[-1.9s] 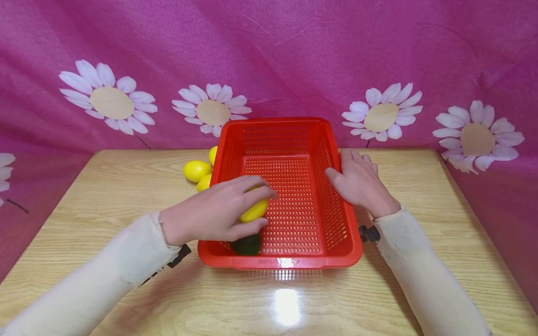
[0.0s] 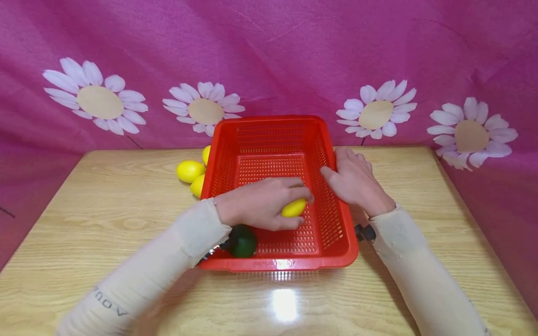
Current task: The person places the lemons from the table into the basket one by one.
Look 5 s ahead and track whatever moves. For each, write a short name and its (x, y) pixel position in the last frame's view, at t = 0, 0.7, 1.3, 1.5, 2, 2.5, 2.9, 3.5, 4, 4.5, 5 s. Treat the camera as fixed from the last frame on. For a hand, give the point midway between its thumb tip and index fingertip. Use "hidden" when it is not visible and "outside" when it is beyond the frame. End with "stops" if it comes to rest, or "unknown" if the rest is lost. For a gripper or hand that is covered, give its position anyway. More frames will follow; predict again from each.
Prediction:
yellow lemon: (293, 206) (289, 216) (284, 225) (281, 230) (277, 235) (275, 241) stops
left hand: (309, 214) (303, 223) (295, 236) (291, 242) (290, 245) (293, 245) (294, 242) (296, 238) (300, 233) (303, 225) (291, 213)

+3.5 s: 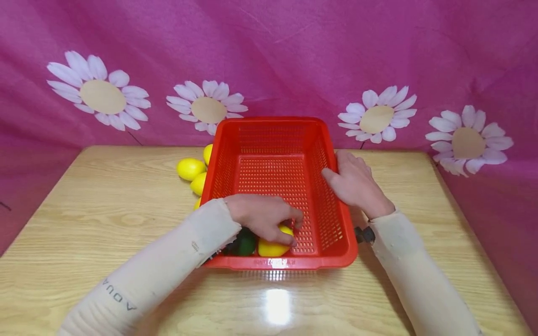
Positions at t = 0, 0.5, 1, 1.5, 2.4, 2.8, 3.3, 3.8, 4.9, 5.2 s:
left hand: (296, 238) (300, 233) (303, 226) (292, 213) (262, 196) (250, 192) (226, 184) (214, 179) (218, 197) (220, 199)

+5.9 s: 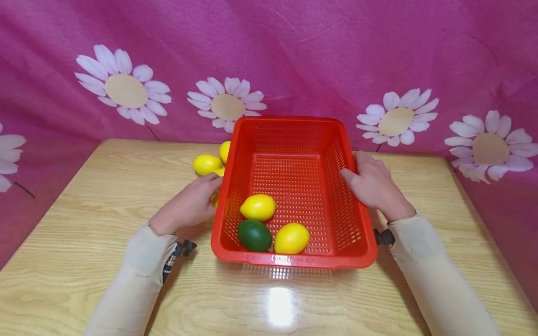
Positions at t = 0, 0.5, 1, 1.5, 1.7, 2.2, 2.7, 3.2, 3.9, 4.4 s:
left hand: (235, 195) (235, 197) (239, 203) (242, 204) (247, 206) (249, 209) (248, 210) (243, 207) (234, 200) (234, 198)

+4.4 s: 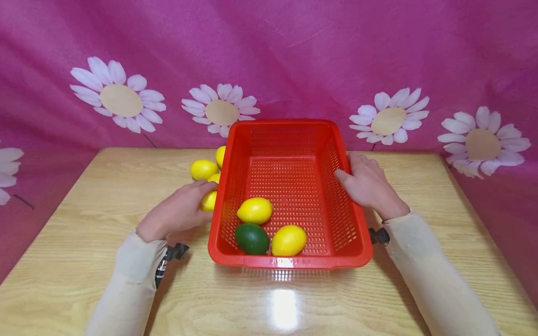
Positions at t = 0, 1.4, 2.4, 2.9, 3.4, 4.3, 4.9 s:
yellow lemon: (210, 200) (190, 178) (224, 164) (240, 159) (259, 161) (286, 169) (291, 176)
left hand: (231, 202) (208, 180) (240, 167) (256, 164) (273, 165) (299, 173) (304, 179)

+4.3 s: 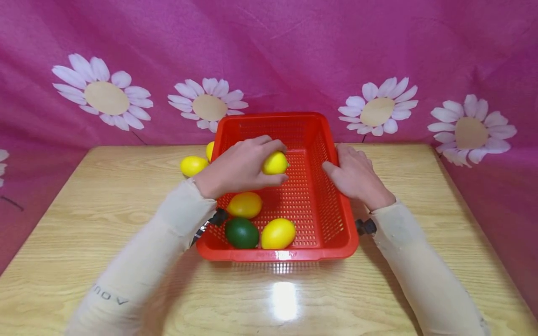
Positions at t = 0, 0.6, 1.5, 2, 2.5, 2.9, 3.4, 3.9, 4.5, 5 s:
yellow lemon: (274, 163) (280, 170) (283, 186) (283, 194) (281, 200) (281, 201) (279, 206) stops
left hand: (287, 167) (293, 173) (295, 189) (296, 199) (293, 207) (293, 208) (293, 211) (293, 212) (296, 210) (299, 201)

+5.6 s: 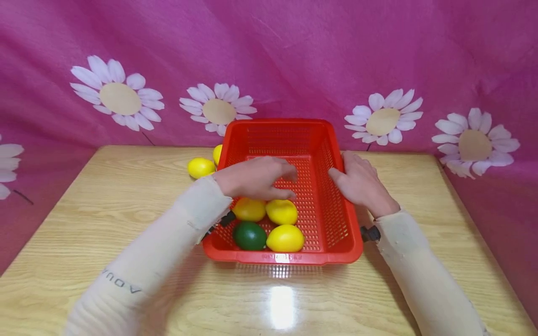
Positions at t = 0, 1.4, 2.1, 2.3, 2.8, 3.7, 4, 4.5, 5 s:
left hand: (298, 190) (264, 172) (245, 177) (242, 178) (231, 173) (218, 172) (221, 174) (225, 176) (227, 178)

